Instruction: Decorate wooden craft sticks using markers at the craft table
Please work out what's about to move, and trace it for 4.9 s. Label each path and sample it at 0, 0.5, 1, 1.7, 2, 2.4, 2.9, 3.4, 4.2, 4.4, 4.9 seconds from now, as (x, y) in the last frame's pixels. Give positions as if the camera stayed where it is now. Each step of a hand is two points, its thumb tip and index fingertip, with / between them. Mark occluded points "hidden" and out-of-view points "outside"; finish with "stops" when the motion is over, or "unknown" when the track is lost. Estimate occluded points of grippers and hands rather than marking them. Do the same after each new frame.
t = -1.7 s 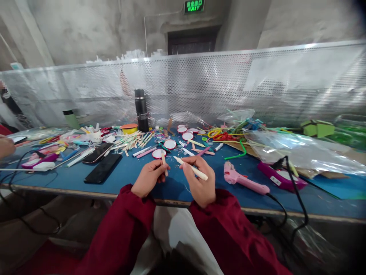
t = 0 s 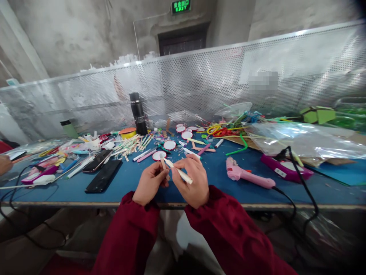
cream marker: (180, 172) (193, 167) (214, 159) (212, 167) stops
white marker with teal end: (192, 153) (192, 153) (192, 153) (192, 153) (192, 153) (192, 153) (192, 153) (187, 156) (186, 172) (185, 169) (180, 172)
right hand: (175, 168)/(175, 170) (187, 167)/(183, 164) (211, 165)/(210, 163) (211, 156)/(210, 159) (213, 153)/(214, 158) (198, 152)/(201, 154) (195, 149)/(198, 151) (193, 155)/(195, 155) (181, 169)/(179, 171) (182, 169)/(180, 167) (177, 171)/(177, 172)

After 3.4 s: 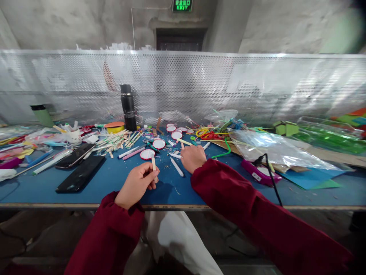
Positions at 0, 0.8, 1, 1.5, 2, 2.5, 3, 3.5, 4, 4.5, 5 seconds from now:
white marker with teal end: (176, 156) (177, 176) (176, 172) (171, 175) stops
right hand: (181, 155)/(183, 156) (170, 170)/(168, 172) (172, 170)/(169, 168) (166, 172)/(165, 173) stops

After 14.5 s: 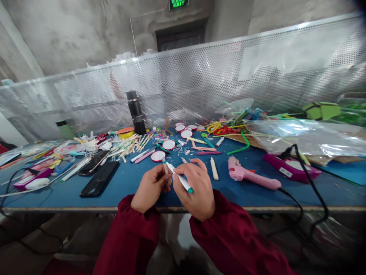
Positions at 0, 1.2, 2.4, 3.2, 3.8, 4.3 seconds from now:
right hand: (176, 174)/(175, 176) (174, 176)/(173, 178) (174, 175)/(173, 177) (175, 174)/(171, 173) (175, 172)/(171, 167) (175, 171)/(171, 165)

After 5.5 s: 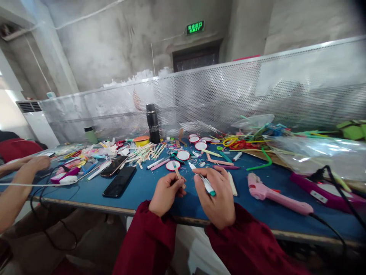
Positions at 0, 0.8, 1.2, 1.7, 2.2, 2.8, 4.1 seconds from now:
white marker with teal end: (203, 180) (197, 183) stops
right hand: (197, 176)/(193, 174) (193, 180)/(191, 181) stops

